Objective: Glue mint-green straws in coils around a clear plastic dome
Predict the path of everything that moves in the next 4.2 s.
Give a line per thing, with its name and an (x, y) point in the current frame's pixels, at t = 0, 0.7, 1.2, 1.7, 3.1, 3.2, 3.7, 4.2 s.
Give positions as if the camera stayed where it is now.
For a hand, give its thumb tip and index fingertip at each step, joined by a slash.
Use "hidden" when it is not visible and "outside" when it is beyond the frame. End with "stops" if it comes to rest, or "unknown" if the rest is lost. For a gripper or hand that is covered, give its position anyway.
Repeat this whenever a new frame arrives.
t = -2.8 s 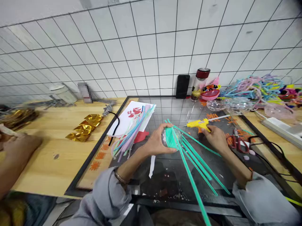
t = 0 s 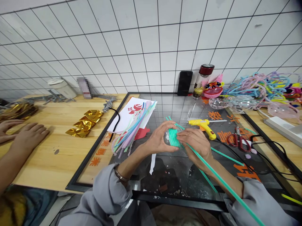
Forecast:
yellow hot glue gun: (202, 125) (202, 125) (202, 125) (202, 125) (205, 116) (203, 115) (193, 120) (191, 121)
left hand: (178, 150)/(177, 131) (178, 154)/(177, 131) (176, 152)/(177, 130) (175, 146)/(171, 125) (173, 143)/(170, 126) stops
right hand: (182, 140)/(177, 140) (180, 140)/(175, 140) (180, 140)/(175, 141) (184, 139)/(179, 132) (209, 126)/(211, 121) (206, 124)/(206, 120) (198, 129)/(196, 125) (198, 130)/(195, 124)

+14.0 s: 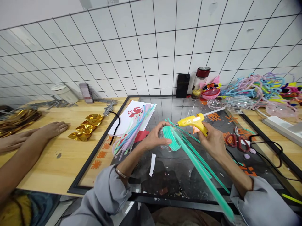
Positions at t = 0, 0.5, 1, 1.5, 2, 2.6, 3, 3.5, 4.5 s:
yellow hot glue gun: (194, 121) (194, 121) (198, 122) stops
left hand: (171, 142)/(170, 127) (171, 142)/(169, 127) (171, 142)/(170, 127) (172, 143)/(170, 127) (174, 147)/(174, 129) stops
right hand: (200, 131)/(198, 124) (199, 132)/(197, 125) (202, 128)/(202, 125) (194, 130)/(196, 119) (180, 144)/(174, 143) (183, 145)/(175, 145) stops

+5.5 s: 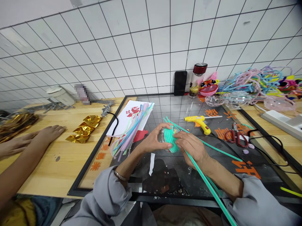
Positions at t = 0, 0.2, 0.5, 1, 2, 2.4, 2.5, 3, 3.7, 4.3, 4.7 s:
yellow hot glue gun: (198, 121) (198, 121) (198, 121) (198, 121) (198, 121) (198, 121) (198, 121) (198, 121) (196, 120) (203, 112) (193, 121)
left hand: (172, 147)/(170, 130) (173, 148)/(171, 131) (174, 148)/(171, 131) (173, 147)/(171, 131) (175, 159)/(175, 130) (174, 151)/(173, 129) (174, 151)/(172, 127) (175, 157)/(175, 132) (170, 148)/(172, 130) stops
right hand: (182, 145)/(173, 145) (182, 146)/(173, 145) (181, 146)/(173, 146) (181, 145)/(173, 145) (181, 145)/(174, 145) (180, 144)/(173, 139) (180, 144)/(173, 136) (181, 143)/(172, 138) (194, 124)/(204, 123) (198, 118)/(205, 121) (190, 126)/(201, 129)

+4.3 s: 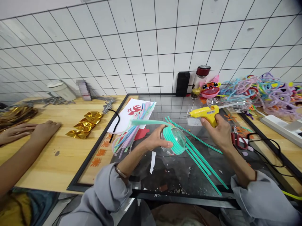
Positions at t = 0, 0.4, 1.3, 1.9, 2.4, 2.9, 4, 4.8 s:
yellow hot glue gun: (206, 114) (196, 121) stops
left hand: (173, 147)/(173, 129) (173, 148)/(173, 129) (173, 150)/(173, 129) (174, 151)/(173, 130) stops
right hand: (200, 119)/(207, 123) (193, 126)/(203, 130) (191, 127)/(201, 131) stops

